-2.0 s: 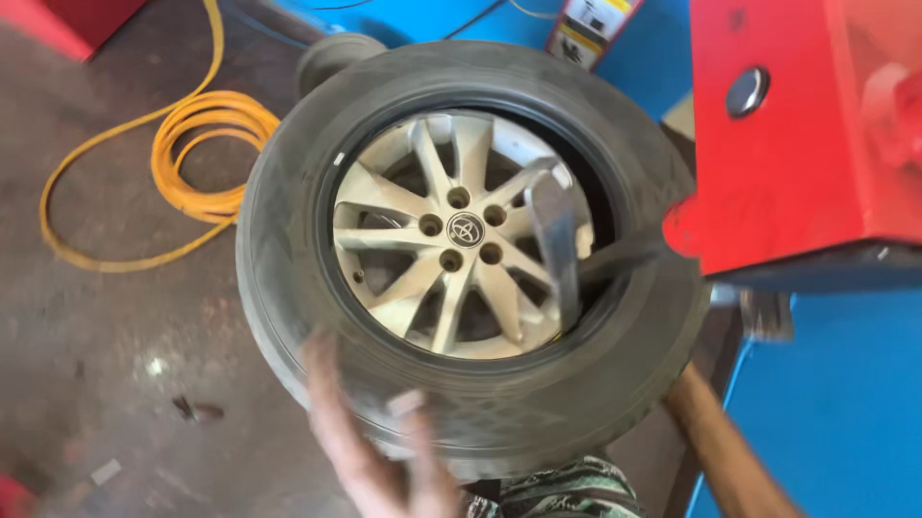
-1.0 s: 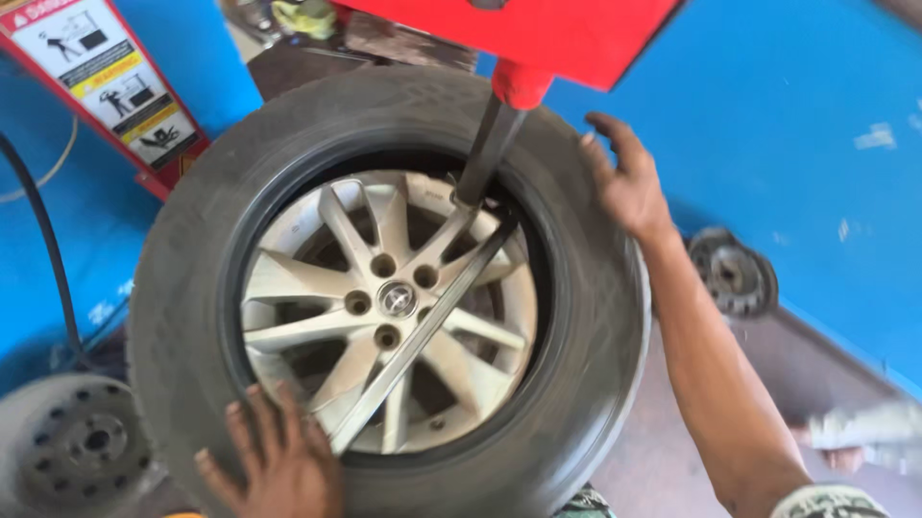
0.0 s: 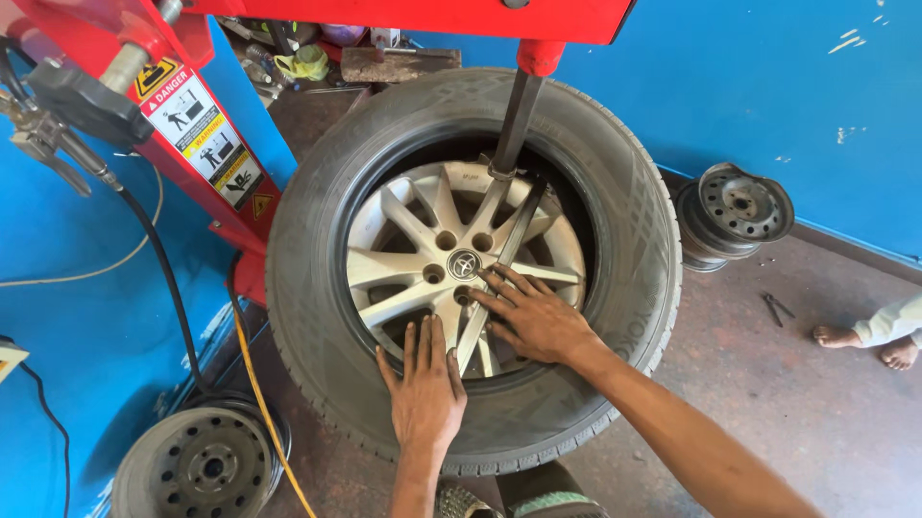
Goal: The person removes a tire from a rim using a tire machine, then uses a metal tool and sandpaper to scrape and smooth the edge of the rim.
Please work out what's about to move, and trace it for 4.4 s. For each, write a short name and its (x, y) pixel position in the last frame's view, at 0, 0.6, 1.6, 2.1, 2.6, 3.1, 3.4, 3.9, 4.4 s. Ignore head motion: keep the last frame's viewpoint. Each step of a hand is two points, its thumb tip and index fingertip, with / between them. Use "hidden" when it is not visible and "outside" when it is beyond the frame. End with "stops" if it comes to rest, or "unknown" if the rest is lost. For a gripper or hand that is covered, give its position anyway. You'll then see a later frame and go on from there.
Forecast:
black rubber tire: (473, 270) (469, 277) (470, 273) (469, 271) (471, 277) (467, 281) (462, 281) (447, 277) (436, 268)
long metal tire lever: (497, 276) (478, 287) (428, 315) (416, 315) (419, 302) (419, 293) (414, 284) (400, 250) (533, 188)
left hand: (452, 355)/(432, 320) (407, 348)/(401, 315) (480, 360)/(461, 348) (487, 379)/(468, 397) (448, 366)/(420, 391) (497, 362)/(471, 375) (500, 348)/(472, 381) (442, 338)/(419, 365) (392, 317)/(373, 332)
right hand: (489, 328)/(470, 288) (457, 324)/(453, 302) (402, 324)/(403, 300) (401, 323)/(395, 299) (394, 301)/(405, 269) (422, 321)/(442, 296) (425, 323)/(445, 312) (388, 270)/(414, 265) (497, 195)/(514, 180)

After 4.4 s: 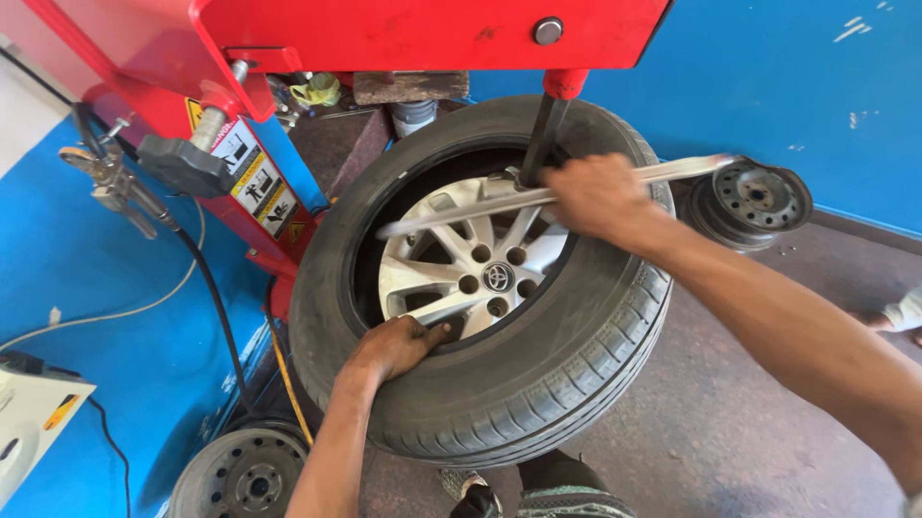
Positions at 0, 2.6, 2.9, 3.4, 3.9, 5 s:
black rubber tire: (480, 281) (487, 240) (472, 249) (482, 256) (490, 249) hidden
long metal tire lever: (559, 196) (463, 56) (463, 56) hidden hidden hidden
red tire machine swing arm: (432, 36) (432, 36) (432, 36) (425, 17) hidden outside
left hand: (444, 330)/(424, 345) (522, 288)/(482, 322) (557, 260)/(519, 300) (596, 229)/(560, 263) (586, 242)/(548, 277) unknown
right hand: (536, 209)/(551, 193) (655, 144)/(652, 139) outside outside unknown

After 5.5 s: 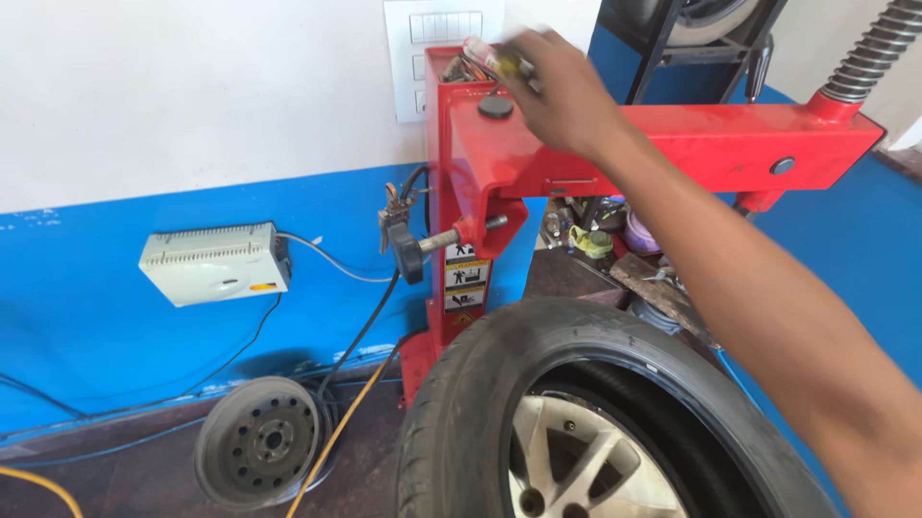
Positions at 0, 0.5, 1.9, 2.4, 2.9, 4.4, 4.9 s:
black rubber tire: hidden (627, 496) outside outside outside stops
silver Toyota alloy rim: (576, 475) (576, 475) (576, 475) (576, 475) (576, 475) outside outside
small yellow tool: (500, 62) (479, 80) hidden hidden hidden hidden hidden
right hand: (503, 86)/(503, 66) (592, 148)/(582, 129) outside outside outside outside outside

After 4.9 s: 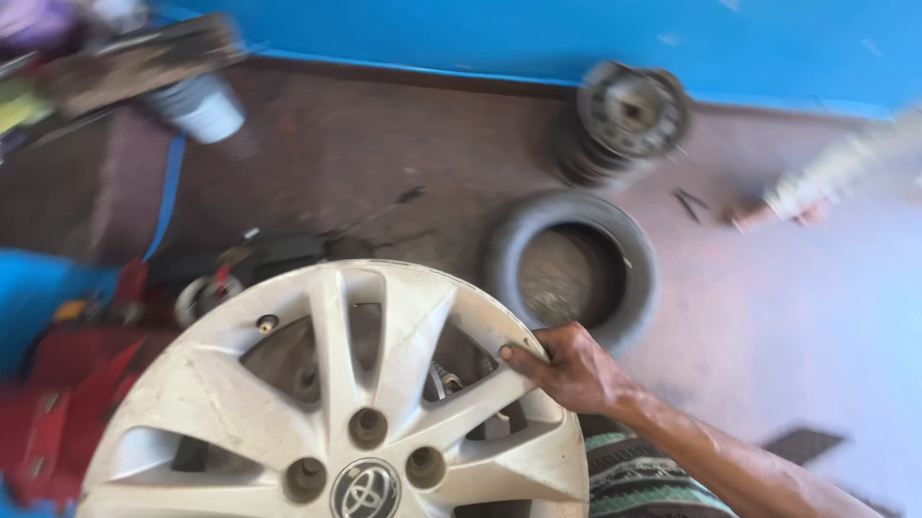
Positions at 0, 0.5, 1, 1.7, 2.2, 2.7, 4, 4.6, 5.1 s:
silver Toyota alloy rim: (360, 460) (629, 359) (625, 302) (619, 353) (609, 322) (601, 308) hidden hidden (609, 318)
brown and green sandpaper piece: hidden hidden hidden (608, 492) (622, 444) (635, 397) (581, 412) stops
wooden-handled knife: hidden hidden hidden outside outside outside outside outside (630, 474)
right hand: (503, 361)/(509, 368) (712, 377)/(697, 405) (673, 325)/(663, 331) (613, 417)/(605, 418) (566, 480)/(569, 486) (625, 394)/(621, 392) (590, 427)/(596, 429) outside (618, 476)/(623, 473)

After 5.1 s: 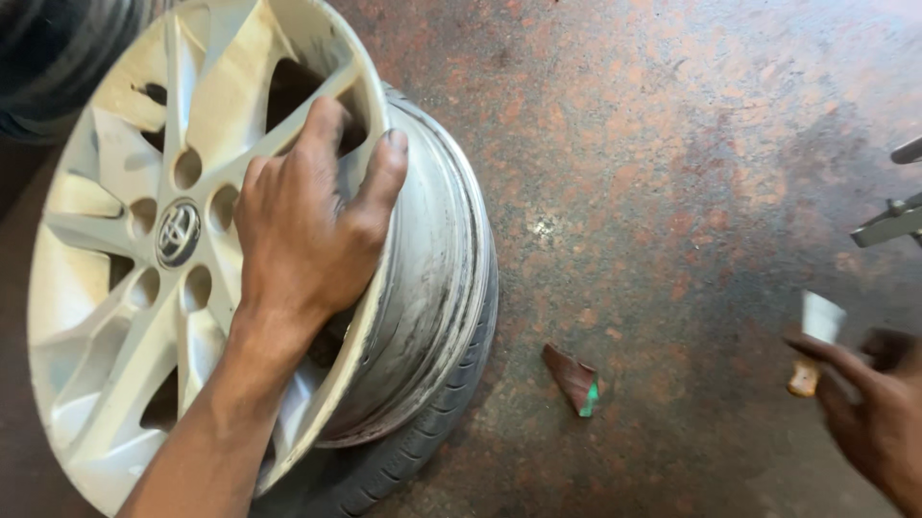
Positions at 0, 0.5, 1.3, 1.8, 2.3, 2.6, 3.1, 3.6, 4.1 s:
silver Toyota alloy rim: (202, 242) (189, 239) (179, 235) (188, 235) (201, 238) (207, 238) stops
wooden-handled knife: (814, 342) (604, 268) (597, 142) (638, 264) (648, 266) (645, 253) (645, 273) (618, 259) (642, 243)
left hand: (385, 160)/(357, 163) (427, 149)/(385, 117) (438, 150)/(388, 104) (447, 150)/(390, 99) (459, 154)/(405, 104) (467, 154)/(405, 100) (471, 147)/(412, 94) (475, 147)/(416, 100) (482, 151)/(420, 95)
right hand: (803, 371)/(802, 349) (606, 244)/(604, 257) (496, 176)/(513, 185) (512, 247)/(538, 261) (528, 253)/(549, 264) (532, 249)/(551, 256) (536, 267)/(558, 274) (531, 262)/(522, 244) (527, 231)/(527, 223)

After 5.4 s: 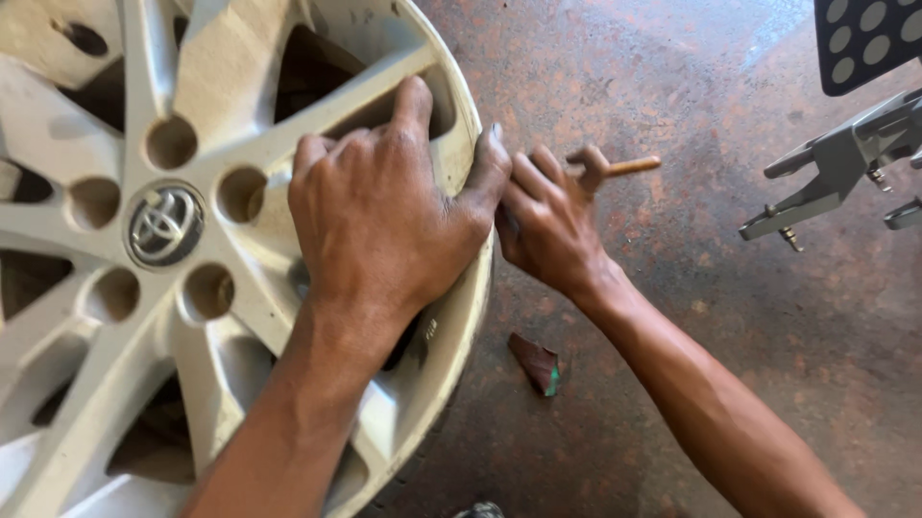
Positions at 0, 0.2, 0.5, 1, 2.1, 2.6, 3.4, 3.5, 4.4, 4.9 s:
silver Toyota alloy rim: (163, 224) (166, 225) (169, 226) (170, 223) (183, 222) (181, 223) (202, 225) (207, 218) (192, 234) (283, 275)
wooden-handled knife: (598, 171) (598, 173) (589, 152) (608, 287) (616, 338) (598, 155) (561, 112) (551, 89) (626, 328) (643, 377)
left hand: (491, 149)/(410, 86) (499, 146)/(411, 75) (492, 151)/(411, 86) (497, 141)/(421, 82) (510, 119)/(453, 107) (504, 138)/(433, 77) (431, 146)/(418, 133) (425, 148)/(422, 147) (418, 129)/(418, 154) (373, 130)/(378, 155)
right hand: (500, 202)/(498, 209) (499, 193)/(499, 199) (493, 192)/(491, 190) (493, 261)/(498, 268) (500, 291)/(507, 293) (487, 189)/(491, 192) (457, 150)/(463, 153) (453, 153)/(453, 146) (536, 324)/(542, 328) (543, 363)/(560, 334)

